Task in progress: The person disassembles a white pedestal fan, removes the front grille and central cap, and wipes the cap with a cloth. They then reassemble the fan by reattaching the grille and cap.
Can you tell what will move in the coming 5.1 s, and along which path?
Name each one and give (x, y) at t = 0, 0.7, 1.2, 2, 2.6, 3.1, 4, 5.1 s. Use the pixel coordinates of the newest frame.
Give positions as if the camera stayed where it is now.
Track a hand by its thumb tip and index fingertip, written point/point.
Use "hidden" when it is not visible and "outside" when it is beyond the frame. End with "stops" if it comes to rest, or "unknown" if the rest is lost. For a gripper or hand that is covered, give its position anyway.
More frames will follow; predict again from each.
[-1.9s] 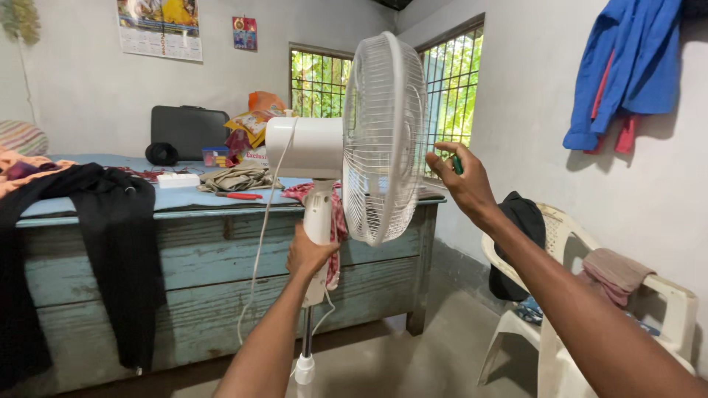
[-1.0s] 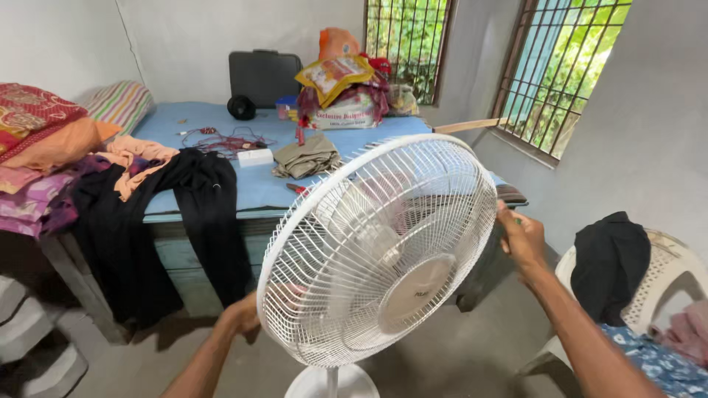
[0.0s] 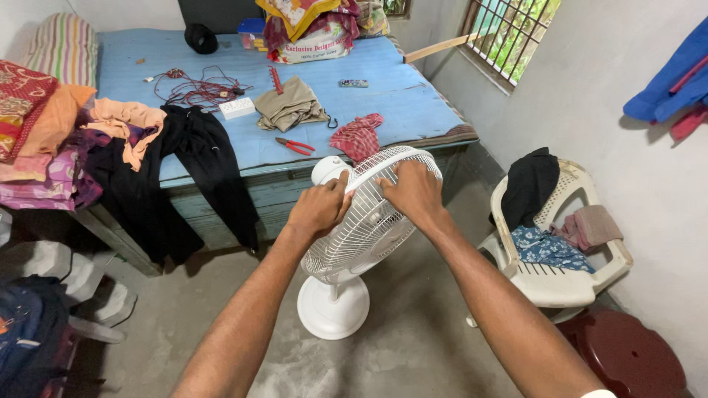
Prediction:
white pedestal fan: (343, 227) (337, 225) (355, 220) (350, 216) (341, 218) (348, 222) (353, 211) (353, 211)
white wire front fan grille: (382, 227) (375, 226) (396, 243) (532, 214) (502, 149) (461, 112) (443, 82) (399, 82)
small green screwdriver: hidden hidden hidden hidden hidden hidden (498, 75) (411, 85)
left hand: (352, 196)/(344, 172) (348, 188)/(342, 167) (346, 196)/(334, 164) (318, 192)/(323, 166) (310, 176)/(305, 184) (349, 191)/(335, 169) (388, 124)/(379, 120) (389, 115)/(382, 111)
right hand: (379, 182)/(397, 177) (387, 184)/(404, 175) (444, 206)/(455, 201) (568, 180)/(574, 176) (529, 109)/(534, 109) (483, 77)/(488, 76) (487, 76)/(484, 74) (415, 85)/(417, 85)

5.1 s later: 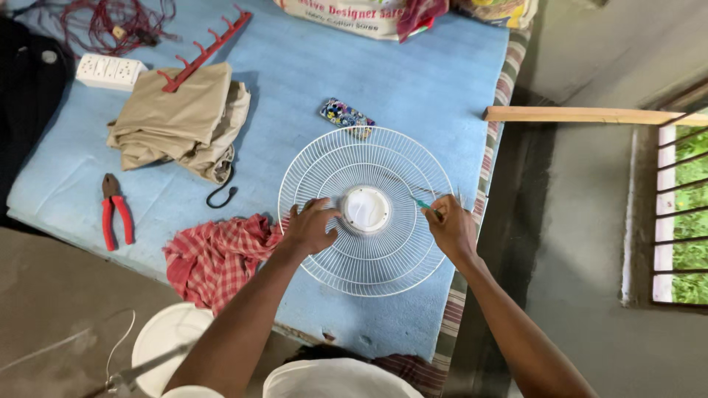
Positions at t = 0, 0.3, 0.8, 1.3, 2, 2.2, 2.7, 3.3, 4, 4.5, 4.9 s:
white wire front fan grille: (366, 210) (374, 207) (381, 210) stops
small green screwdriver: (421, 203) (413, 230) (428, 239) (421, 240) (406, 229) (408, 228) stops
left hand: (333, 235)/(336, 214) (347, 233)/(362, 193) (362, 255)/(381, 204) (364, 259)/(384, 208) (405, 232)/(403, 236) (404, 227)/(406, 229) (418, 231)/(416, 220) (408, 229)/(411, 226) stops
right hand: (427, 212)/(437, 208) (423, 232)/(421, 231) (425, 238)/(425, 238) (422, 242)/(421, 250) (409, 234)/(404, 228) (405, 229)/(417, 222) (418, 220)/(412, 218) (407, 215)/(404, 212) (414, 220)/(419, 230) (416, 214)/(417, 223) (418, 215)/(419, 222)

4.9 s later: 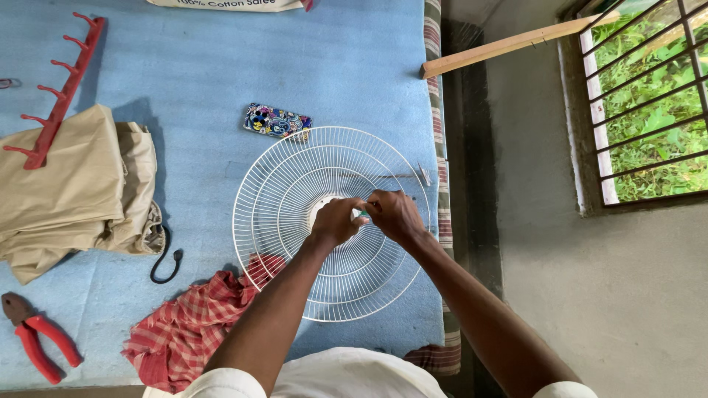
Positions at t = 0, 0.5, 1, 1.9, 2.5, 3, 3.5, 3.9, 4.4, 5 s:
white wire front fan grille: (332, 222) (332, 222) (332, 222) (332, 222) (332, 222) (332, 222) (332, 222) (332, 222) (332, 222) (335, 208)
small green screwdriver: (362, 213) (362, 212) (371, 203) hidden hidden hidden hidden (354, 199) (337, 232) (348, 226)
left hand: (367, 221)/(364, 211) (363, 222)/(364, 210) (311, 227)/(315, 215) (321, 242)/(323, 237) (311, 232)/(314, 236) (316, 233)/(313, 234) (314, 231)/(311, 231) (330, 209)/(337, 205) (307, 242)/(304, 221) (271, 249)/(281, 214)
right hand: (370, 203)/(373, 209) (369, 204)/(374, 210) (379, 186)/(385, 201) (357, 214)/(362, 212) (349, 207)/(349, 206) (388, 116)/(387, 112) (415, 115)/(403, 108) (360, 179)/(356, 177) (340, 235)/(339, 233) (353, 226)/(358, 237)

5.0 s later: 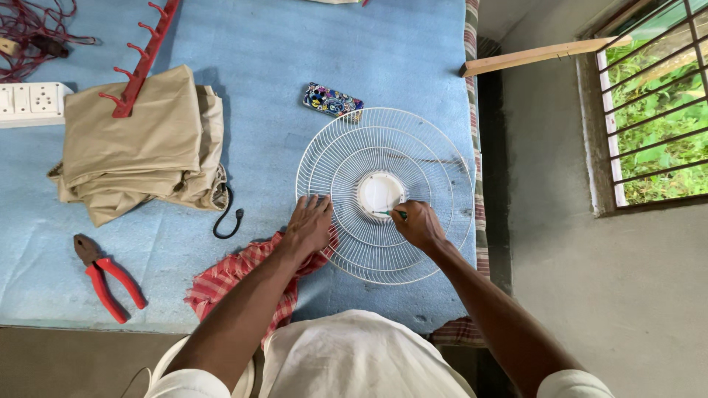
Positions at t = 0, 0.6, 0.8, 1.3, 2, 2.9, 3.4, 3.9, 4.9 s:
small green screwdriver: (392, 213) (389, 212) (388, 209) (389, 207) (390, 208) (391, 213) (386, 216) (384, 213) (377, 208)
left hand: (321, 231)/(330, 199) (322, 230)/(332, 204) (322, 232)/(331, 204) (321, 234)/(329, 205) (320, 232)/(331, 204) (386, 219)/(386, 219) (386, 224)/(389, 218) (383, 217)/(383, 211) (374, 216)/(373, 209)
right hand: (396, 214)/(400, 225) (391, 213)/(393, 214) (389, 210)/(390, 210) (389, 207)/(391, 207) (390, 208)/(393, 207) (396, 217)/(396, 210) (388, 219)/(390, 213) (387, 217)/(382, 211) (386, 206)/(384, 208)

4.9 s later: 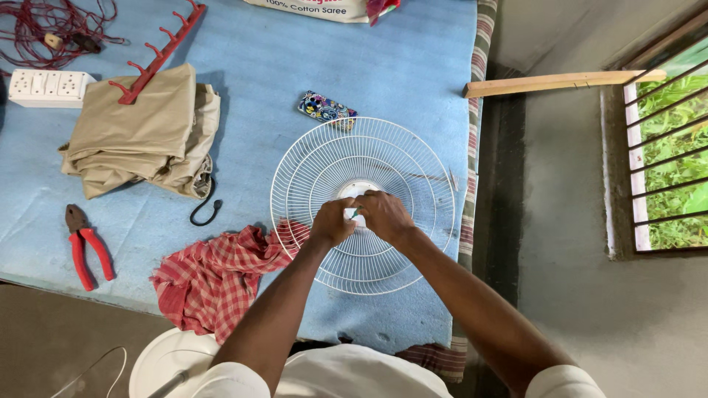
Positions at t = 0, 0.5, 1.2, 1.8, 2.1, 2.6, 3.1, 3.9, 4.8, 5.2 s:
small green screwdriver: (356, 212) (356, 213) (361, 212) (409, 185) (459, 175) (475, 178) (453, 173) (368, 179) stops
left hand: (355, 221)/(356, 214) (359, 226)/(358, 216) (359, 223)/(361, 216) (355, 224)/(352, 221) (390, 176)/(386, 175) (417, 142)/(420, 144) (357, 151)/(359, 140) (300, 191)/(284, 154) (365, 189)/(367, 184) (370, 189)/(364, 181)
right hand: (362, 210)/(361, 212) (357, 208)/(359, 210) (359, 219)/(355, 211) (418, 182)/(418, 172) (474, 171)/(475, 164) (493, 176)/(492, 172) (453, 179)/(456, 171) (373, 176)/(372, 175) (366, 183)/(361, 170) (364, 177)/(369, 175)

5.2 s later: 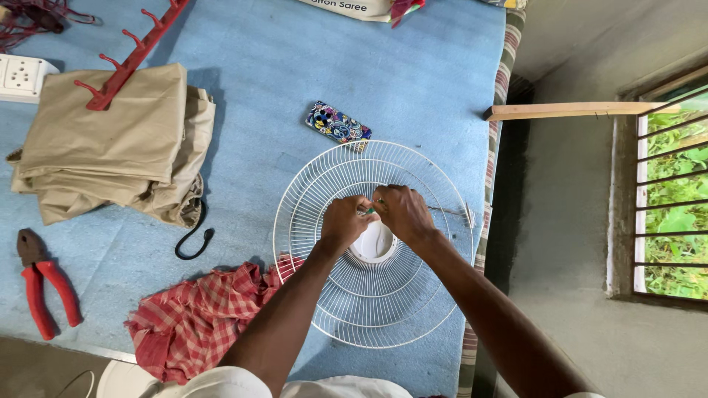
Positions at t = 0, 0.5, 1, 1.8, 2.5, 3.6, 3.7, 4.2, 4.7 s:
small green screwdriver: (370, 209) (366, 210) (366, 208) (364, 206) (371, 196) (452, 212) (463, 206) (479, 218) (419, 227)
left hand: (376, 218)/(369, 208) (375, 221)/(369, 212) (367, 215)/(367, 200) (368, 218)/(368, 207) (349, 218)/(355, 195) (373, 190)/(369, 191) (398, 163)/(395, 162) (402, 149)/(399, 135) (293, 169)/(294, 176)
right hand: (371, 207)/(376, 204) (369, 210)/(377, 208) (373, 209)/(363, 205) (367, 209)/(373, 201) (379, 195)/(378, 188) (454, 184)/(440, 184) (467, 178)/(453, 177) (479, 194)/(466, 195) (402, 223)/(399, 217)

